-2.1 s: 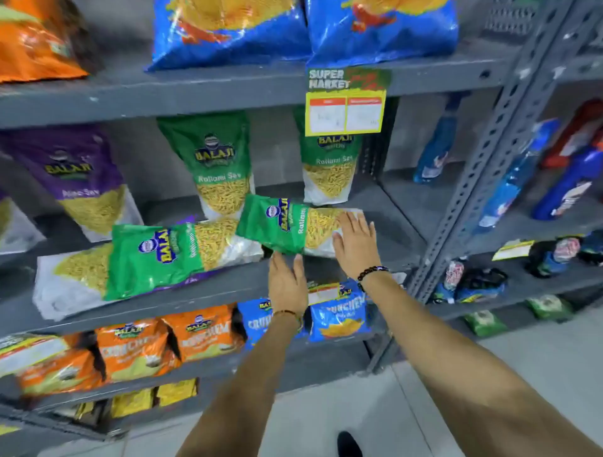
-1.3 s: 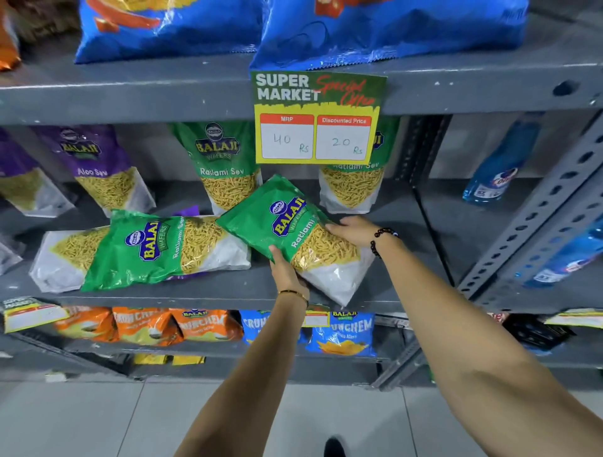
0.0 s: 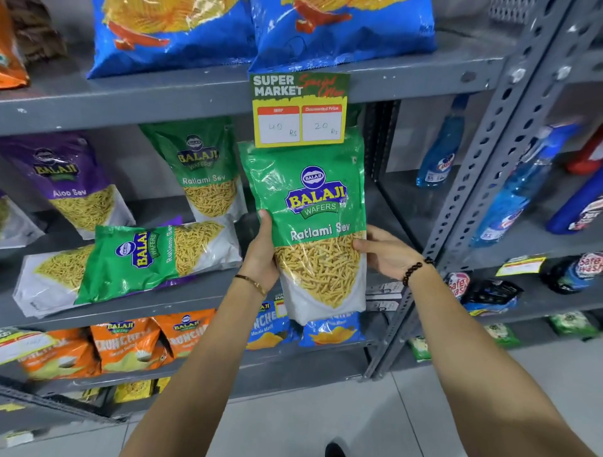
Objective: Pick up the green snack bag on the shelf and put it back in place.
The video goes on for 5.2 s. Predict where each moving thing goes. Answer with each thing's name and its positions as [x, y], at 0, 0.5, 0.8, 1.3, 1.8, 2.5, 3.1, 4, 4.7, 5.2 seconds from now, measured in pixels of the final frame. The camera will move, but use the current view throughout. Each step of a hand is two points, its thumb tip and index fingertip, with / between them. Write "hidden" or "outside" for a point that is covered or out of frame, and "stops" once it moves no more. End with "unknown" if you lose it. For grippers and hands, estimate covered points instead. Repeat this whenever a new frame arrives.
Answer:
green Ratlami Sev snack bag: [312, 226] [339, 188] [340, 188] [341, 194] stops
green Ratlami Sev snack bag: [158, 256] [158, 256] [158, 256] [158, 256] [161, 256] [164, 253] [150, 241] [146, 227] [210, 210] [205, 207]
left hand: [270, 209]/[295, 218] [299, 182]/[316, 179] [300, 185]/[316, 184] [235, 239]/[250, 248] [182, 254]/[200, 268] [197, 247]/[201, 262] [149, 260]/[172, 265] [149, 269]/[157, 256] [205, 247]/[207, 233] [143, 233]/[140, 220]
right hand: [346, 244]/[341, 231] [364, 203]/[360, 199] [367, 201]/[365, 199] [355, 240]/[360, 249] [227, 234]/[237, 235] [195, 218]/[208, 223] [198, 256]/[205, 255] [200, 277]/[202, 243] [246, 242]/[245, 226] [240, 254]/[258, 255]

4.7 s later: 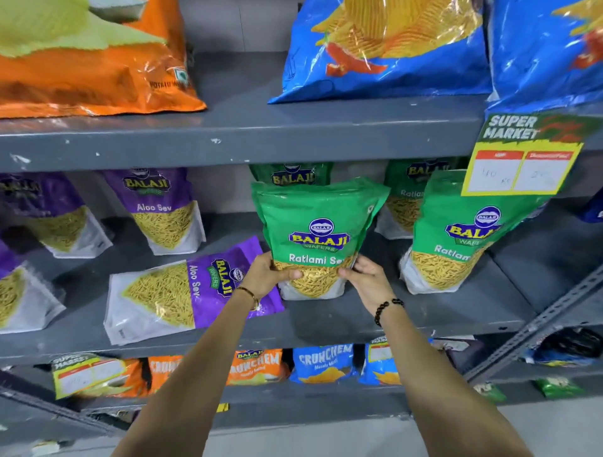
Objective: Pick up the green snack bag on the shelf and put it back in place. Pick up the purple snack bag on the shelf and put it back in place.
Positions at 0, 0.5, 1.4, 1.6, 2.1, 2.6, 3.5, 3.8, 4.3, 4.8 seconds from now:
purple Aloo Sev snack bag: [191, 293] [169, 304] [126, 319] [137, 314] outside outside [117, 256] [109, 259] stops
left hand: [297, 278]/[296, 261] [235, 259]/[227, 242] [153, 282]/[160, 283] [151, 294]/[162, 302] outside/[73, 332] [52, 347]/[85, 314] [137, 325]/[128, 300] [131, 318]/[121, 304] stops
right hand: [338, 275]/[336, 256] [336, 289]/[350, 289] [188, 310]/[182, 323] [189, 318]/[206, 318] [120, 350]/[147, 314] [129, 317]/[140, 296] [159, 323]/[184, 286] [155, 318]/[183, 289] stops

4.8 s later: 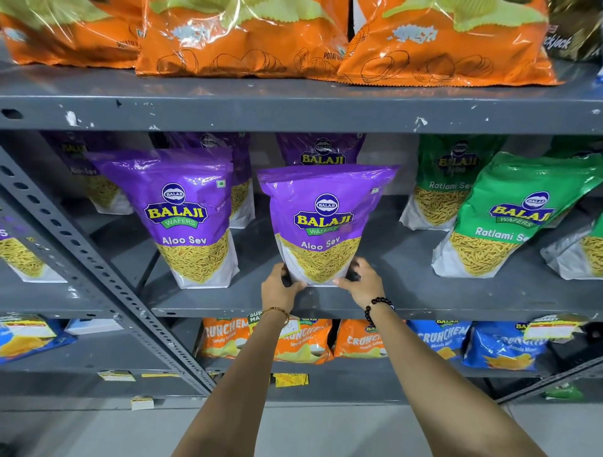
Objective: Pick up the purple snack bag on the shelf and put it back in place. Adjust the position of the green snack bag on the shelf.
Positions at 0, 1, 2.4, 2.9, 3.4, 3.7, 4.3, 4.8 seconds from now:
green Ratlami Sev snack bag: [510, 217] [510, 217] [510, 217] [509, 216] [493, 221] [493, 220] [499, 223] [502, 223]
purple Aloo Sev snack bag: [321, 224] [324, 223] [283, 226] stops
left hand: [306, 281]/[291, 269] [230, 278]/[174, 277] [450, 279]/[421, 264] [472, 261]/[447, 250] [455, 267]/[430, 258] [455, 270]/[432, 259] [456, 273]/[433, 263] [454, 274]/[431, 264]
right hand: [332, 280]/[347, 260] [328, 284]/[340, 264] [494, 269]/[513, 253] [503, 254]/[504, 246] [486, 264]/[489, 253] [478, 272]/[480, 258] [481, 275]/[484, 264] [484, 276]/[489, 265]

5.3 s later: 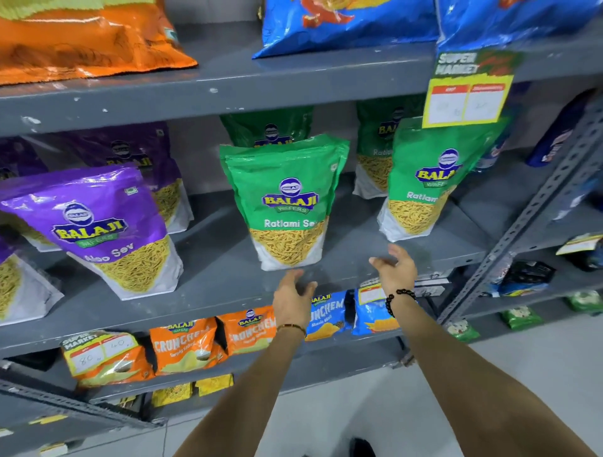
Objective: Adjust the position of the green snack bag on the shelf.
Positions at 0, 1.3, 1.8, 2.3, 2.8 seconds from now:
left hand: [313, 282]/[302, 273] [409, 234]/[381, 224] stops
right hand: [371, 259]/[388, 246] [415, 237]/[422, 212] stops

